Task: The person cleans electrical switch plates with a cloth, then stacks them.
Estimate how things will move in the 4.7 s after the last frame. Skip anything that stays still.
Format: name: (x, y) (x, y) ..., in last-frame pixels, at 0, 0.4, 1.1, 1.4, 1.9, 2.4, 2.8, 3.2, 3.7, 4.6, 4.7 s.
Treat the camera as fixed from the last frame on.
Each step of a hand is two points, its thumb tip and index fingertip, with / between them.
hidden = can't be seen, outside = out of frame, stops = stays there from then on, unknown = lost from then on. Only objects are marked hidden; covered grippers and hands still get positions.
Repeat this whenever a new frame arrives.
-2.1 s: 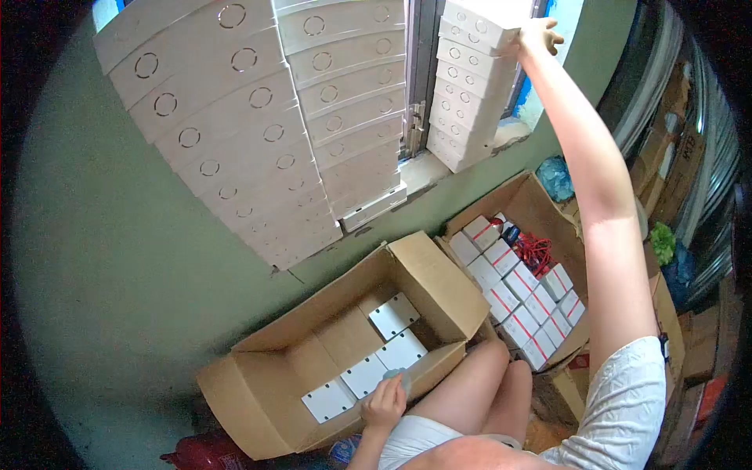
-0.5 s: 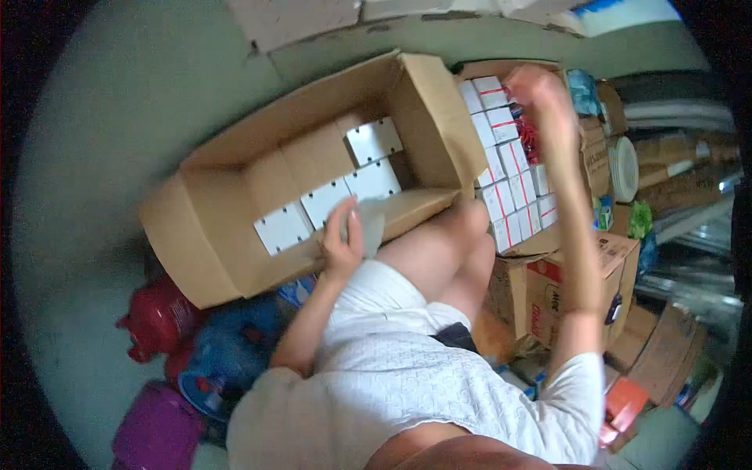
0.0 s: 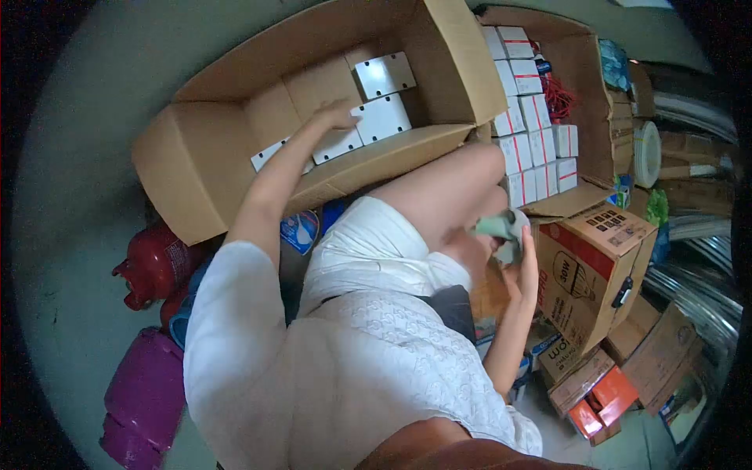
green cleaning cloth: (503, 233) (506, 256) (542, 251) (568, 252) (571, 237) (540, 230) (545, 220) (571, 217) (544, 231) (581, 241) (564, 242)
white electrical box: (336, 140) (337, 138) (566, 217) (579, 297) (566, 284) (574, 259) (553, 246) (545, 244) (542, 223) (571, 249) (582, 247)
left hand: (364, 121)/(358, 107) (328, 149)/(326, 134) (556, 179)/(559, 167) (570, 262)/(577, 233) (562, 245)/(564, 228) (563, 223)/(564, 211) (539, 212)/(543, 211) (540, 216)/(543, 219) (537, 175)/(519, 196) (569, 192)/(539, 218) (570, 187)/(542, 212)
right hand: (521, 227)/(507, 219) (532, 236)/(520, 238) (529, 264)/(549, 247) (550, 263)/(563, 252) (552, 257)/(559, 250) (520, 257)/(528, 249) (519, 251)/(529, 237) (541, 248)/(553, 231) (533, 251)/(544, 243) (560, 259)/(563, 255) (544, 268)/(549, 260)

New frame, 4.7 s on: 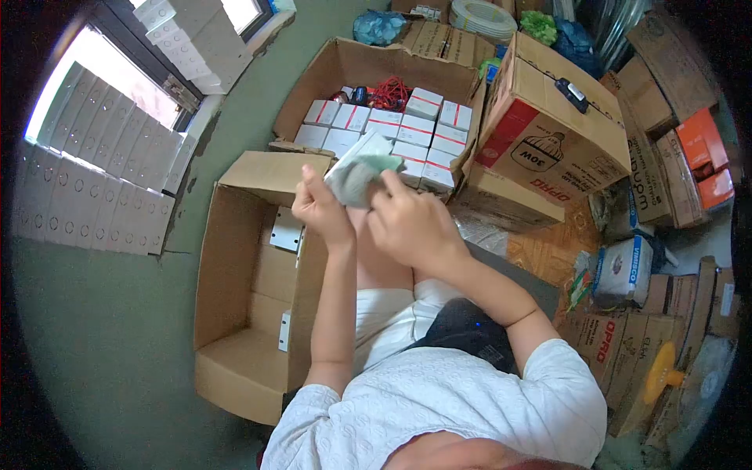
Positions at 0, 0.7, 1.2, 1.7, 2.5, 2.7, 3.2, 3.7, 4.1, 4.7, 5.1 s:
green cleaning cloth: (358, 180) (402, 167) (389, 183) (393, 194) (392, 198) (416, 173) (459, 153) (422, 161) (410, 170) (380, 179) (399, 184)
white electrical box: (358, 164) (357, 178) (392, 175) (378, 195) (379, 198) (385, 194) (425, 190) (397, 184) (383, 191) (379, 184) (396, 181)
left hand: (302, 168)/(324, 194) (294, 184)/(320, 195) (378, 201)/(387, 184) (322, 204)/(331, 193) (323, 196)/(337, 193) (319, 190)/(349, 190) (389, 195)/(402, 181) (370, 186)/(393, 196) (341, 186)/(361, 213) (336, 180)/(357, 203) (364, 164)/(377, 193)
right hand: (376, 207)/(378, 197) (409, 182)/(397, 184) (412, 205)/(397, 187) (402, 227)/(405, 217) (406, 228)/(405, 215) (422, 211)/(424, 200) (464, 173)/(458, 157) (432, 185)/(434, 179) (419, 193)/(425, 189) (402, 205)/(400, 196) (413, 215)/(411, 206)

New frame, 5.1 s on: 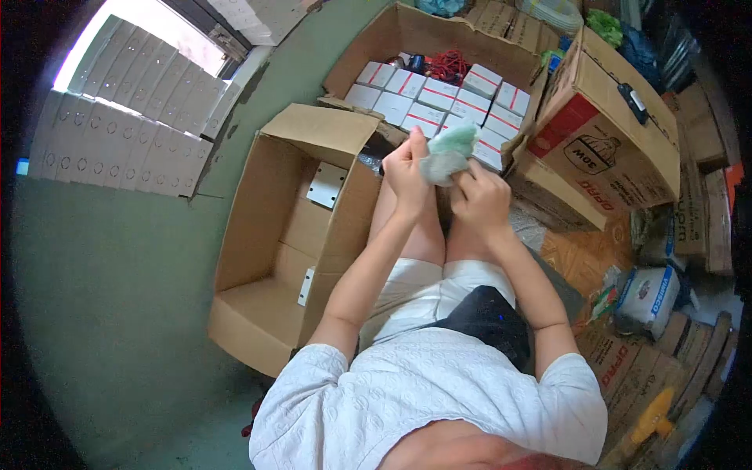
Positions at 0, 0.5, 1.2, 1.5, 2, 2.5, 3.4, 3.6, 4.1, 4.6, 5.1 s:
green cleaning cloth: (447, 156) (522, 130) (458, 155) (468, 142) (465, 149) (403, 174) (427, 199) (421, 208) (409, 215) (444, 209) (429, 225)
white electrical box: (444, 153) (487, 149) (461, 146) (455, 140) (402, 143) (334, 143) hidden hidden hidden hidden hidden
left hand: (414, 130)/(422, 161) (455, 138)/(468, 151) (418, 129)/(430, 164) (422, 123)/(436, 156) (353, 117)/(388, 130) (335, 192)/(315, 155) unknown
right hand: (456, 191)/(456, 182) (515, 149)/(506, 137) (461, 187)/(462, 179) (474, 167)/(479, 161) (454, 149)/(458, 147) (404, 130)/(407, 138) (432, 152)/(403, 186) (425, 176)/(408, 187) (405, 201)/(401, 196) (449, 208)/(436, 195) (425, 219)/(420, 206)

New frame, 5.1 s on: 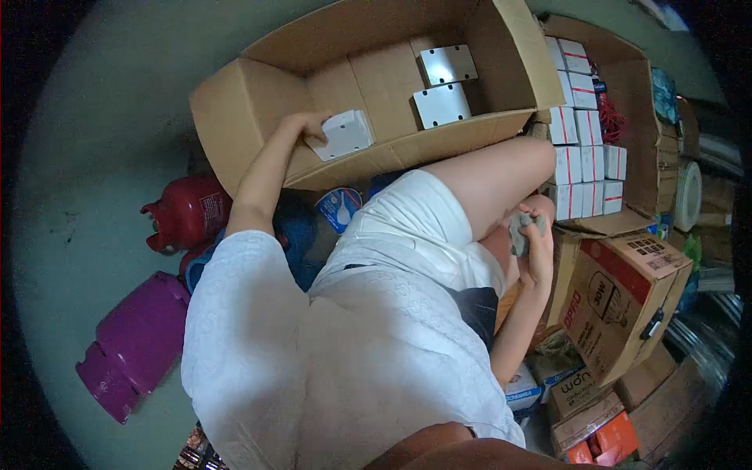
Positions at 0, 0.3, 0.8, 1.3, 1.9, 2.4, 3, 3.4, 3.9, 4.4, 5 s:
green cleaning cloth: (521, 230) (530, 232) (569, 217) (607, 148) (598, 139) (604, 149) (607, 137) (638, 173) (626, 182) (584, 187) (592, 207)
white electrical box: (341, 134) (412, 72) (590, 109) (630, 157) (624, 148) (626, 147) (623, 147) (623, 155) (630, 184) (615, 196) (621, 226)
left hand: (324, 144)/(337, 122) (390, 96)/(405, 61) (538, 107)/(557, 70) (577, 135)/(597, 120) (572, 135)/(585, 117) (582, 140)/(589, 122) (582, 137)/(584, 121) (582, 150)/(578, 127) (589, 192)/(604, 156) (592, 164)/(589, 173) (605, 135)/(573, 165)
right hand: (524, 225)/(531, 209) (535, 226)/(540, 207) (571, 221)/(580, 206) (596, 162)/(614, 150) (592, 155)/(608, 143) (590, 154)/(608, 142) (602, 150)/(619, 141) (644, 170)/(646, 168) (636, 188)/(637, 176) (605, 185)/(613, 176) (585, 215)/(607, 205)

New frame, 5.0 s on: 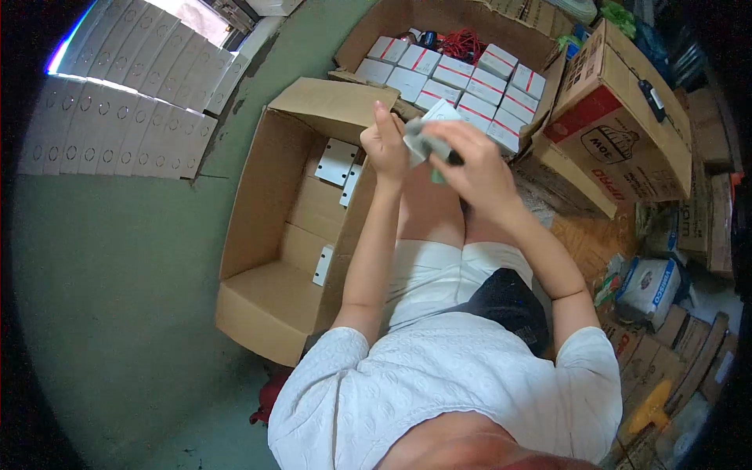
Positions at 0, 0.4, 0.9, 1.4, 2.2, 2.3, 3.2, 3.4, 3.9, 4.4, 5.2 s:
green cleaning cloth: (429, 143) (430, 130) (468, 125) (459, 114) (418, 161) (451, 132) (470, 110) (484, 106) (486, 122) (456, 134) (436, 138)
white electrical box: (432, 129) (422, 129) (422, 134) (458, 157) (445, 142) (422, 148) (418, 141) (438, 131) (432, 139) (444, 157) (430, 142)
left hand: (372, 104)/(396, 141) (362, 113)/(382, 150) (353, 118)/(378, 159) (463, 153)/(451, 124) (362, 132)/(392, 138) (347, 137)/(378, 143) (326, 137)/(353, 162) (369, 112)/(385, 123) (393, 138)/(391, 131) (438, 168)/(447, 147) (384, 124)/(402, 148)
right hand: (436, 153)/(432, 127) (434, 149)/(426, 123) (456, 123)/(453, 97) (470, 135)/(462, 112) (429, 184)/(420, 154) (459, 163)/(451, 132) (466, 138)/(467, 103) (482, 123)/(483, 95) (488, 122)/(489, 101) (464, 128)/(461, 112) (438, 163)/(438, 123)

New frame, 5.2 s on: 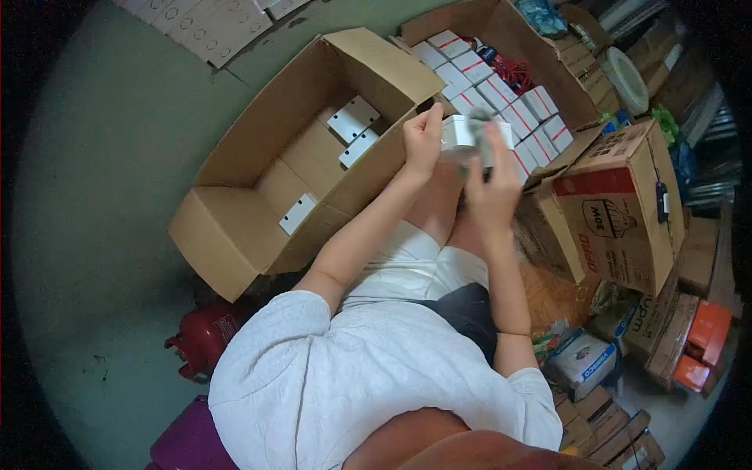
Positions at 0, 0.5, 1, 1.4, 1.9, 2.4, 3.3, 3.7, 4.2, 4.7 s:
green cleaning cloth: (484, 135) (451, 124) (498, 118) (511, 135) (476, 121) (498, 127) (461, 116) (491, 106) (441, 132) (462, 126)
white electrical box: (470, 137) (475, 116) (457, 112) (485, 173) (472, 122) (468, 131) (460, 116) (454, 121) (455, 112) (447, 117)
left hand: (437, 102)/(442, 131) (420, 88)/(427, 116) (406, 87)/(421, 114) (480, 177)/(495, 146) (458, 105)/(468, 116) (433, 98)/(459, 121) (415, 91)/(447, 111) (401, 86)/(428, 90) (400, 79)/(431, 84) (390, 88)/(419, 94)
right hand: (474, 158)/(494, 124) (452, 159)/(468, 113) (489, 141)/(509, 103) (514, 146)/(510, 126) (492, 151)/(489, 112) (508, 145)/(513, 111) (462, 158)/(478, 110) (474, 156)/(483, 111) (463, 171)/(452, 134) (460, 172)/(447, 139)

